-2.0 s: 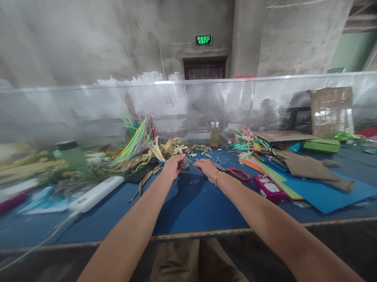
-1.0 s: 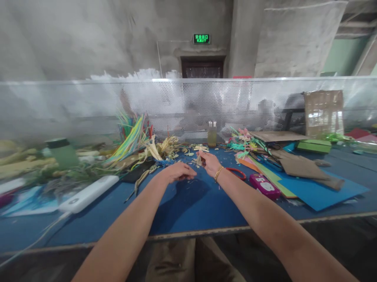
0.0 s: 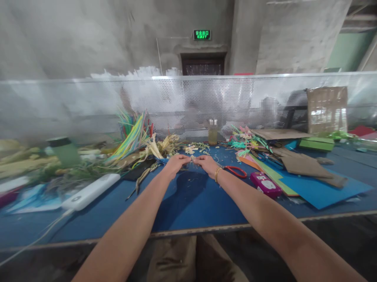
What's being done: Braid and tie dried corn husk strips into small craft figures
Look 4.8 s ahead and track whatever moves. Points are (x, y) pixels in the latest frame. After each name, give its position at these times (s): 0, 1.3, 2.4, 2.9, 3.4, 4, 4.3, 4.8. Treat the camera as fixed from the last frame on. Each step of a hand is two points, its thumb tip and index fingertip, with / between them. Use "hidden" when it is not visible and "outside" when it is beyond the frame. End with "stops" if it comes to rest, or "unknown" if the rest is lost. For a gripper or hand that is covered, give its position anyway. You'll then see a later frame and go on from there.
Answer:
small corn husk figure: (191, 154) (190, 155) (190, 155) (193, 158) (192, 161) (193, 164) stops

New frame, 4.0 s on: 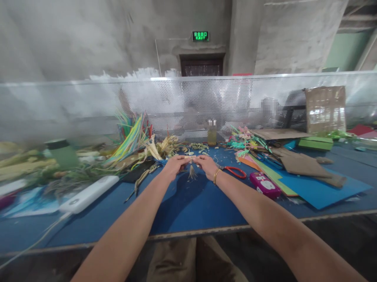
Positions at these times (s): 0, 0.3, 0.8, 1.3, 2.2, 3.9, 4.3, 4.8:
small corn husk figure: (191, 165) (191, 165) (191, 168) (187, 169) (188, 168) (186, 158) (190, 156) (189, 154)
right hand: (192, 159)/(195, 161) (192, 159)/(195, 161) (193, 158)/(194, 158) (194, 158)/(195, 159) (193, 158)/(193, 161) (186, 167)/(188, 169) (189, 163)/(191, 167) (191, 162)/(190, 166)

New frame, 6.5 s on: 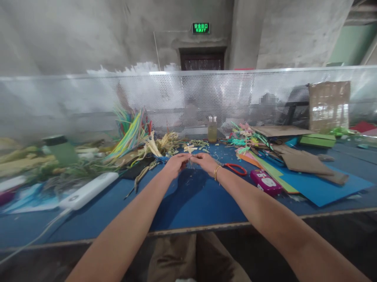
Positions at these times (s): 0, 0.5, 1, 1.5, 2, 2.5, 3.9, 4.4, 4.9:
small corn husk figure: (190, 154) (177, 149) (184, 149) (176, 154) (183, 154) (196, 151) (201, 150) (199, 152) (197, 152)
left hand: (193, 156)/(191, 156) (180, 151)/(178, 152) (193, 150)/(193, 154) (181, 148)/(187, 153) (192, 155)/(193, 163) (196, 173)/(198, 180) (169, 160)/(172, 160) (178, 160)/(182, 162) (177, 161)/(178, 160)
right hand: (191, 159)/(192, 162) (189, 169)/(190, 171) (188, 161)/(191, 165) (183, 164)/(189, 170) (189, 154)/(190, 155) (195, 150)/(194, 153) (198, 151)/(201, 154) (196, 153)/(198, 155) (194, 154)/(197, 156)

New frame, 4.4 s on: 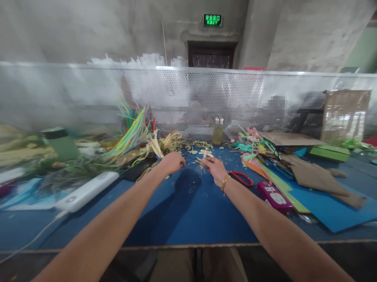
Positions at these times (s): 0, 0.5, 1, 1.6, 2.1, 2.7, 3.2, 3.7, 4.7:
small corn husk figure: (204, 158) (202, 158) (200, 159) (196, 161) (194, 159) (205, 154) (191, 161) (192, 153) hidden
left hand: (182, 164)/(185, 166) (180, 165)/(181, 163) (185, 163)/(186, 162) (197, 167)/(194, 165) (195, 168)/(193, 169) (197, 171)/(196, 173) (191, 159)/(190, 160) (186, 155)/(185, 156) unknown
right hand: (201, 159)/(204, 161) (200, 160)/(202, 162) (198, 162)/(199, 163) (196, 168)/(198, 163) (195, 166)/(197, 164) (206, 155)/(209, 157) (191, 168)/(194, 169) (193, 157)/(195, 157) (191, 143)/(192, 145)

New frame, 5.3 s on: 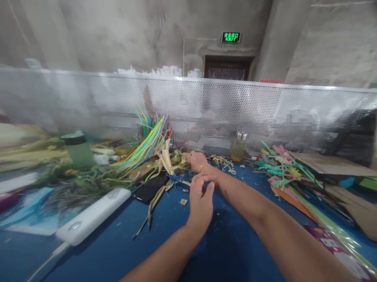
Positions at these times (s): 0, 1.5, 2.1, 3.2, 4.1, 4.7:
bunch of dried corn husks: (180, 161) (195, 153) (203, 151) (221, 135) (197, 151) (195, 139)
left hand: (211, 184)/(216, 180) (193, 168)/(189, 165) (191, 174)/(189, 168) (195, 192)/(193, 195) (200, 195)/(198, 198) (194, 173)/(193, 169)
right hand: (191, 163)/(186, 156) (204, 158)/(203, 158) (204, 158)/(207, 157) (223, 134)/(225, 138) (198, 148)/(202, 148) (197, 134)/(195, 135)

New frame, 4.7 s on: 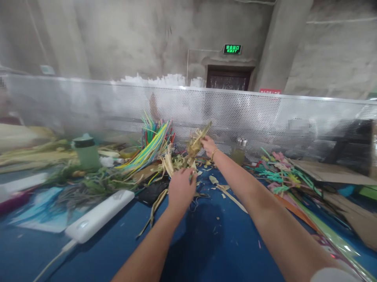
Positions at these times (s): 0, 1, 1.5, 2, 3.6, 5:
bunch of dried corn husks: (197, 144) (187, 174) (182, 150) (177, 129) (186, 169) (186, 169)
wide corn husk leaf: hidden (188, 199) (223, 176) (246, 185) (211, 197) (225, 197)
left hand: (196, 176)/(194, 173) (183, 171)/(186, 176) unknown
right hand: (199, 140)/(197, 140) (192, 201)/(190, 213) (218, 203)/(209, 213) (247, 178)/(240, 178) (220, 215)/(225, 217) (232, 202)/(233, 202)

